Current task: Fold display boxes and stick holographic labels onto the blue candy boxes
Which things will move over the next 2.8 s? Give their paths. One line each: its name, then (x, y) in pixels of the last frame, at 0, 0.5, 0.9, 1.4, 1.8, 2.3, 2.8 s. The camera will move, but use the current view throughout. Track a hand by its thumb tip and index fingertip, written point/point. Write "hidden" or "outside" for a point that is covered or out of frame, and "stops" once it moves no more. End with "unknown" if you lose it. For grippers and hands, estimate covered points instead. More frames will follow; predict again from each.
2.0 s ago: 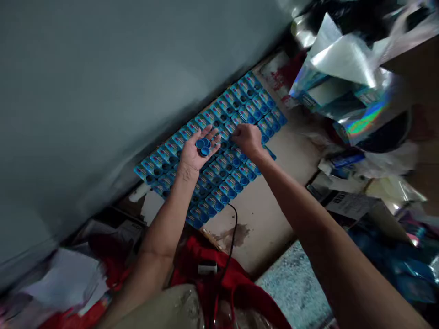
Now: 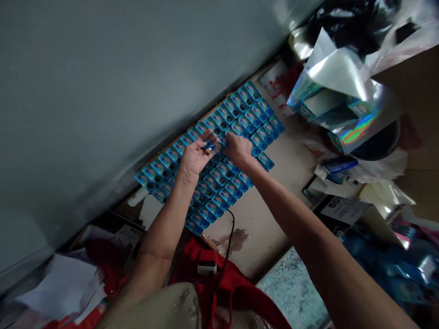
small handful of blue caps: (209, 146) (229, 131) (237, 113) (232, 111) (232, 115) (229, 115) (227, 118)
left hand: (207, 144)/(210, 128) (225, 124)/(230, 115) (233, 102)/(239, 95) (229, 100)/(235, 94) (230, 106)/(237, 99) (227, 109)/(234, 99) (221, 105)/(232, 101)
right hand: (226, 149)/(227, 145) (229, 141)/(228, 142) (260, 102)/(257, 96) unknown

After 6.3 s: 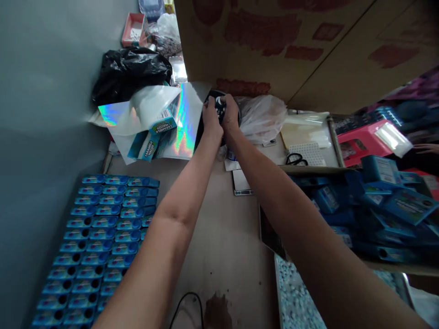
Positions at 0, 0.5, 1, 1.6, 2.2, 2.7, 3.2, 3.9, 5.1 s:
large handful of blue caps: (220, 107) (219, 111) (218, 111) (201, 150) (147, 217) (101, 272) (80, 282) outside (65, 302)
round blue cap: hidden hidden hidden hidden hidden hidden hidden (84, 302) (100, 237)

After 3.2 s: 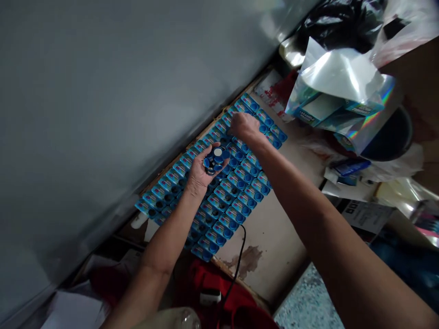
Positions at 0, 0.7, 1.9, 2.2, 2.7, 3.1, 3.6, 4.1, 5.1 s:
large handful of blue caps: (215, 161) (181, 186) (201, 166) (205, 165) (210, 175) (199, 178) (206, 187) (211, 200) (212, 197)
round blue cap: hidden (204, 176) (224, 139) (224, 142) hidden hidden hidden hidden hidden
round blue cap: hidden hidden hidden hidden (222, 165) (218, 146) (221, 150) hidden hidden
left hand: (212, 147)/(215, 144) (175, 171)/(179, 168) (195, 153)/(199, 151) (201, 151)/(204, 150) (206, 161)/(210, 159) (194, 163)/(199, 161) (202, 172)/(207, 171) (210, 185)/(213, 184) (212, 184)/(218, 185)
right hand: (230, 131)/(233, 127) (212, 174)/(208, 173) (227, 141)/(223, 137) (225, 138)/(226, 133) (226, 166)/(222, 165) (221, 147)/(219, 145) (220, 153)/(219, 151) (227, 191)/(218, 190) (227, 192)/(224, 183)

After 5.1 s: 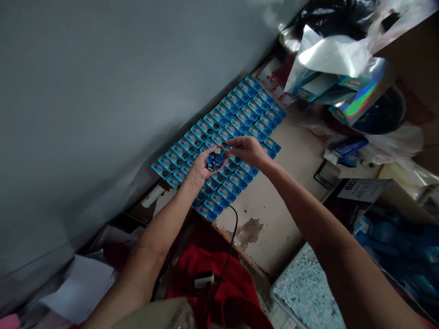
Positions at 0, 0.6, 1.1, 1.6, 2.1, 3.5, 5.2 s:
large handful of blue caps: (215, 159) (197, 156) (193, 152) (197, 154) hidden (213, 159) (206, 162)
round blue cap: hidden (240, 134) (217, 127) (218, 128) hidden hidden hidden
round blue cap: hidden hidden hidden hidden hidden (219, 146) (203, 143)
left hand: (215, 148)/(221, 147) (194, 144)/(200, 139) (188, 141)/(194, 138) (192, 142)/(198, 137) unknown
right hand: (228, 152)/(226, 147) (241, 137)/(239, 134) (222, 128)/(219, 129) (211, 125)/(217, 122) (213, 149)/(215, 152) (223, 140)/(221, 141) (203, 143)/(200, 144)

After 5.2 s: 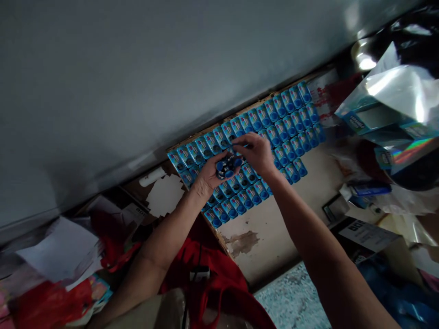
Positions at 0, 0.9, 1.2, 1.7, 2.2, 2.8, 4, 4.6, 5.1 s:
large handful of blue caps: (228, 164) (211, 171) (207, 163) (195, 170) (205, 164) (211, 170) (200, 175) (186, 173) (212, 168)
round blue cap: (233, 144) (233, 137) (234, 135) hidden hidden hidden hidden hidden hidden
round blue cap: hidden hidden hidden (227, 169) (227, 141) hidden hidden hidden hidden
left hand: (226, 152)/(230, 152) (209, 157)/(215, 157) (203, 150)/(210, 147) (190, 156)/(197, 152) (200, 150)/(207, 146) (207, 155)/(214, 152) (197, 161)/(204, 155) (180, 158)/(187, 151) (206, 153)/(213, 145)
right hand: (234, 145)/(230, 144) (234, 138)/(234, 136) (230, 133)/(237, 129) (228, 169)/(225, 168) (223, 137)/(228, 133) (220, 161)/(218, 161) (214, 158)/(214, 158) (204, 146)/(212, 145) (214, 160)/(223, 165)

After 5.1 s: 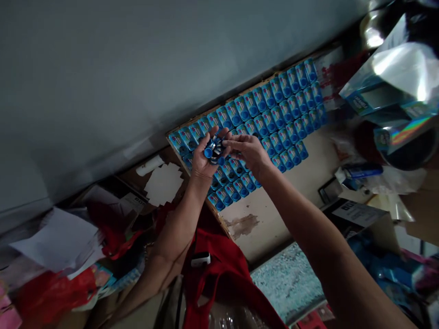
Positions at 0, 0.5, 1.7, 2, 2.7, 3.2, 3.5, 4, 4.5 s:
large handful of blue caps: (216, 149) (212, 158) (171, 187) (171, 181) (172, 179) (173, 178) (171, 174) (168, 174) (179, 175)
round blue cap: hidden (240, 143) (220, 177) (195, 145) hidden hidden hidden hidden hidden
left hand: (209, 133)/(217, 124) (209, 143)/(216, 139) (163, 174)/(170, 166) (163, 168)/(171, 159) unknown
right hand: (219, 140)/(228, 146) (241, 141)/(239, 138) (221, 176)/(216, 176) (198, 146)/(194, 147) (165, 190)/(163, 190) (188, 154)/(188, 155) (186, 151)/(183, 151) (186, 145)/(185, 144) (176, 165)/(178, 166)

